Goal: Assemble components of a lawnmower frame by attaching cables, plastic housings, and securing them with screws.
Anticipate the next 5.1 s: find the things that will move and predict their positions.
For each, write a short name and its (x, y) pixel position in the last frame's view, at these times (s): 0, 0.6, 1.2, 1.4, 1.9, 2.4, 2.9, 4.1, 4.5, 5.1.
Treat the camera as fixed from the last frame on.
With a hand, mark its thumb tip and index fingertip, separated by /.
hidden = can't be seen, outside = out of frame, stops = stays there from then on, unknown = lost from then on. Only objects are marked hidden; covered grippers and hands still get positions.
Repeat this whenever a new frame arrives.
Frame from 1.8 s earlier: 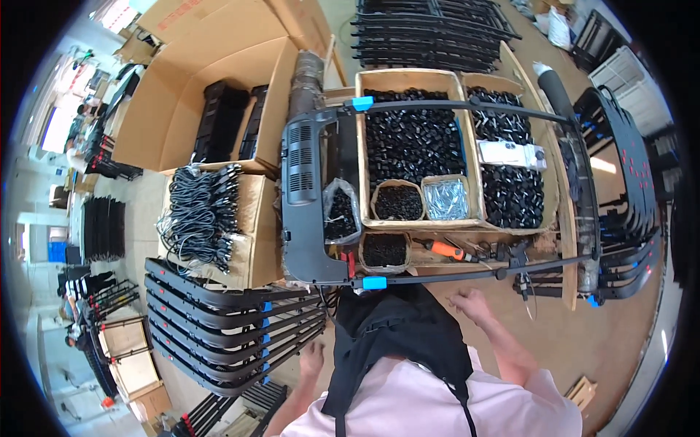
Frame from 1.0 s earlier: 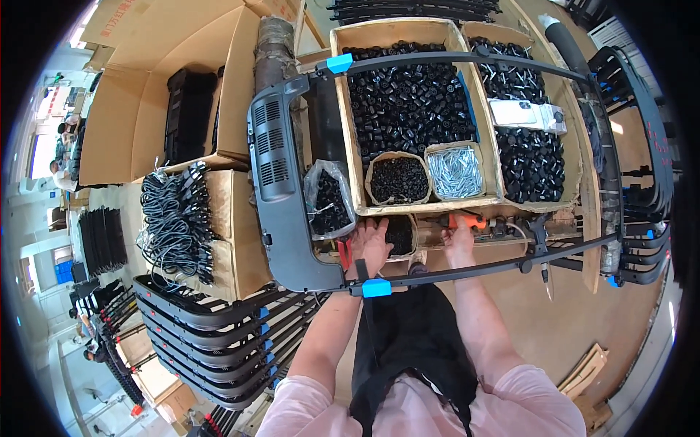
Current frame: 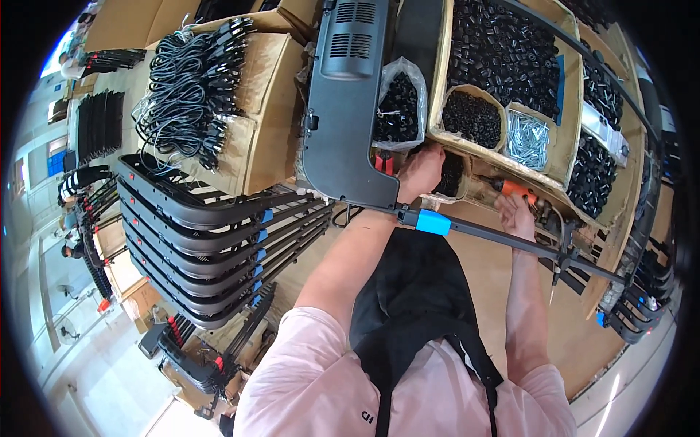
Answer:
orange pneumatic screwdriver: (520, 193) (512, 198) (512, 198) (512, 198) (512, 198) (512, 198) (512, 198) (510, 263) (539, 307) (591, 340)
left hand: (439, 160)/(438, 157) (434, 173)/(437, 155) (379, 334)/(376, 326) (381, 327)/(372, 322) (362, 317)/(366, 315) (366, 311)/(354, 302) (395, 250)/(399, 241) (433, 162)/(434, 159) (441, 146)/(443, 154) (447, 139)/(454, 148)
right hand: (514, 195)/(507, 197) (384, 284)/(399, 285) (356, 310)/(350, 300) (368, 328)/(370, 321) (371, 318)/(371, 306) (360, 319)/(364, 300) (484, 213)/(476, 215) (509, 254)/(506, 242) (532, 301)/(544, 276) (571, 334)/(611, 294)

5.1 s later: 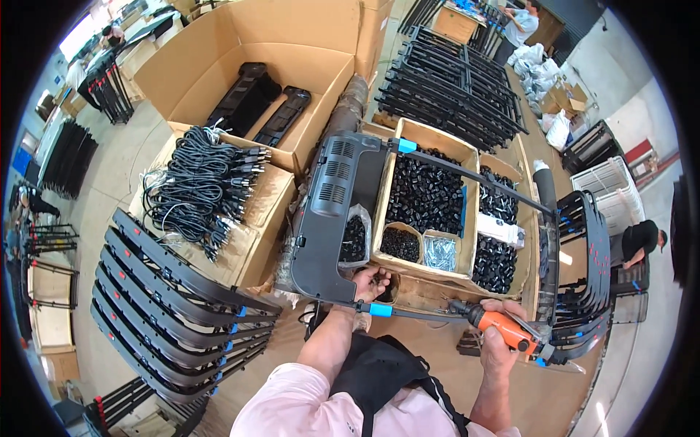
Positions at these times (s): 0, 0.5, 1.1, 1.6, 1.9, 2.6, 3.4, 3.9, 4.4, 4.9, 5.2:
orange pneumatic screwdriver: (506, 330) (472, 304) (457, 279) (428, 247) (410, 217) (375, 152) (346, 175) (333, 184) (333, 186) (376, 182) (409, 226)
handful of small black screws: (378, 280) (366, 294) (345, 341) (356, 262) (352, 236) hidden hidden hidden hidden (321, 245) (347, 268)
left hand: (377, 264)/(383, 269) (366, 280)/(375, 286) (348, 322)/(358, 323) (347, 236)/(359, 241) (344, 212)/(355, 216) (311, 216)/(320, 212) (315, 225)/(309, 216) (314, 226)/(309, 216) (315, 225)/(311, 216) (312, 230)/(324, 229) (341, 249)/(354, 246)
right hand: (488, 332)/(506, 302) (451, 314)/(466, 279) (440, 288)/(446, 249) (408, 256)/(414, 220) (391, 226)/(398, 192) (355, 162)/(364, 134) (327, 187)/(329, 164) (315, 196)/(316, 174) (315, 199)/(314, 182) (355, 190)/(365, 159) (388, 235)/(399, 201)

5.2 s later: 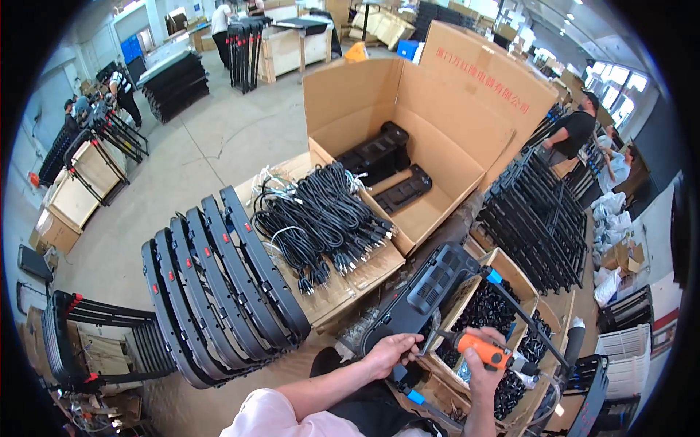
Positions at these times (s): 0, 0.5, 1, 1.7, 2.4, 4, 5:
orange pneumatic screwdriver: (483, 351) (464, 397) (447, 413) (447, 414) (434, 406) (422, 402) (398, 387)
handful of small black screws: (408, 354) (397, 378) (388, 395) (378, 403) hidden (372, 389) (365, 389)
left hand: (413, 338)/(422, 340) (402, 358)/(407, 366) (397, 379)/(404, 381) (387, 386)/(394, 393) (397, 365)/(396, 359) (376, 369)/(383, 376) (368, 371)/(380, 379)
right hand: (468, 352)/(485, 330) (446, 399)/(464, 378) (429, 415)/(445, 395) (428, 413)/(445, 395) (416, 405)/(431, 387) (404, 403)/(416, 384) (382, 386)/(387, 372)

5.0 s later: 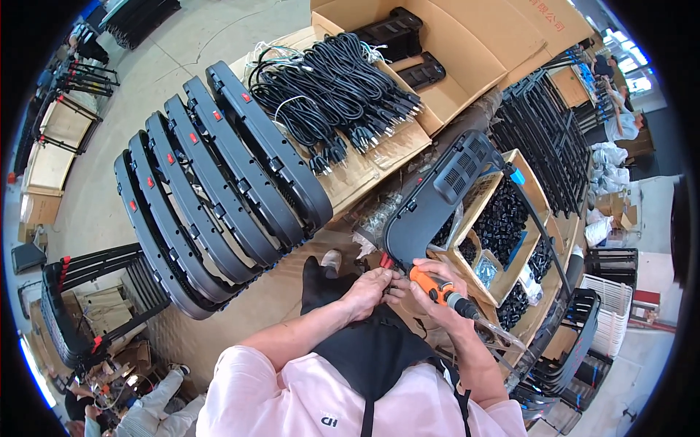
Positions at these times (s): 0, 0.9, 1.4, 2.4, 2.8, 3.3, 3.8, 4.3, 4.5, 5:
orange pneumatic screwdriver: (433, 287) (461, 271) (452, 239) (434, 227) (489, 227) (551, 197) (539, 167) (537, 166) (532, 162) (520, 139)
handful of small black screws: (387, 291) (394, 260) (404, 267) (414, 237) (417, 225) (488, 211) (484, 205) hidden hidden hidden
left hand: (390, 268)/(402, 277) (397, 237)/(406, 244) (406, 246)/(419, 253) (385, 233)/(391, 244) (419, 201)/(428, 209) (487, 192)/(495, 200) (482, 189)/(490, 198) (486, 182)/(492, 190) (486, 179)/(491, 184) (477, 147)/(469, 146)
right hand: (414, 286)/(421, 269) (439, 274)/(454, 246) (431, 240)/(443, 215) (415, 231)/(422, 209) (466, 230)/(480, 201) (536, 192)/(546, 177) (528, 164)/(533, 155) (525, 162)/(528, 153) (522, 160)/(525, 150) (517, 148)/(517, 139)

